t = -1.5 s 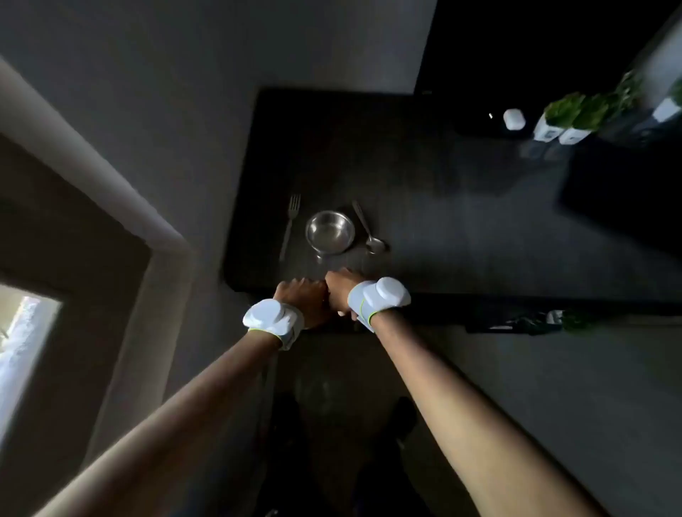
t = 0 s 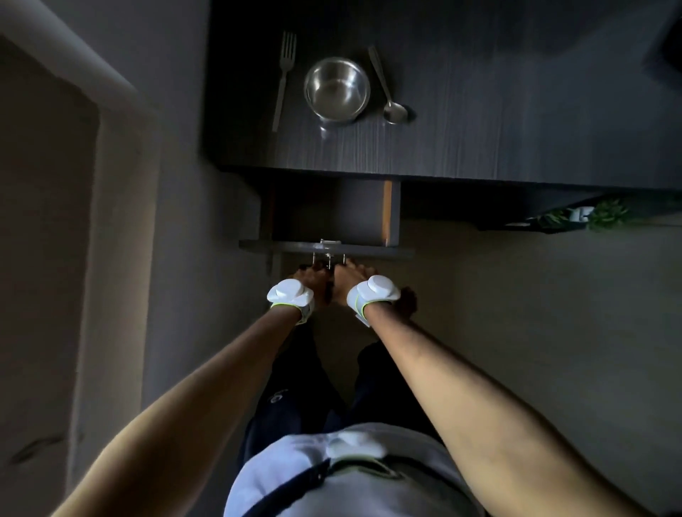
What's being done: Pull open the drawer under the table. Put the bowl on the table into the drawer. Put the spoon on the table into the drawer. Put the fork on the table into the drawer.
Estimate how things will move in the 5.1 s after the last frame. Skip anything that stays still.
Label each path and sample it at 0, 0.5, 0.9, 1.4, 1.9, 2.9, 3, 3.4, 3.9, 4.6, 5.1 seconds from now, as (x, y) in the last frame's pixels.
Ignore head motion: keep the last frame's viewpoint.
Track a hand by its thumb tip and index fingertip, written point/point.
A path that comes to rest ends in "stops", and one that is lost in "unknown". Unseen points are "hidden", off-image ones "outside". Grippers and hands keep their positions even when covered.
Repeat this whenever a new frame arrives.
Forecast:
dark wooden drawer: (328, 219) (328, 234) (328, 245) stops
small steel bowl: (337, 90) (337, 90) (337, 90) (338, 87) (330, 196) (327, 193) (327, 193) (327, 193) (327, 193) (327, 193) hidden
metal spoon: (386, 90) (386, 90) (386, 90) (386, 90) (386, 90) (384, 66) (379, 73) (328, 207) (329, 223) (311, 208) hidden
metal fork: (283, 80) (283, 80) (283, 80) (283, 80) (283, 80) (283, 80) (283, 80) (283, 80) (283, 80) (272, 63) hidden
left hand: (330, 292)/(331, 278) (327, 317)/(324, 307) (325, 177)/(313, 170) (331, 97)/(305, 83) (327, 209)/(313, 195) (350, 72)/(347, 78) (347, 78)/(345, 84) (307, 177)/(308, 172) (304, 208)/(307, 204) (254, 93)/(256, 86) (301, 183)/(303, 177)
right hand: (327, 285)/(332, 278) (336, 315)/(338, 306) (331, 172)/(338, 170) (342, 99)/(367, 86) (335, 203)/(352, 189) (389, 80)/(393, 75) (393, 81)/(390, 81) (343, 213)/(328, 192) (336, 226)/(330, 218) (274, 61)/(280, 65) (313, 218)/(312, 210)

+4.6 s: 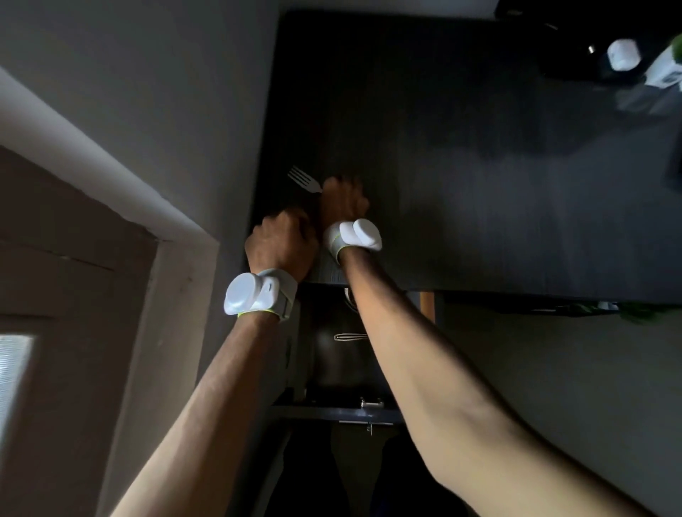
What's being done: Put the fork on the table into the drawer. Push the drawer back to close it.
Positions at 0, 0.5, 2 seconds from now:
dark wooden drawer: (357, 362) (357, 362) (376, 299)
left hand: (308, 227)/(308, 217) (352, 313)/(352, 303) (345, 291)/(353, 293)
right hand: (321, 190)/(325, 191) (360, 343)/(357, 331) (415, 303)/(410, 308)

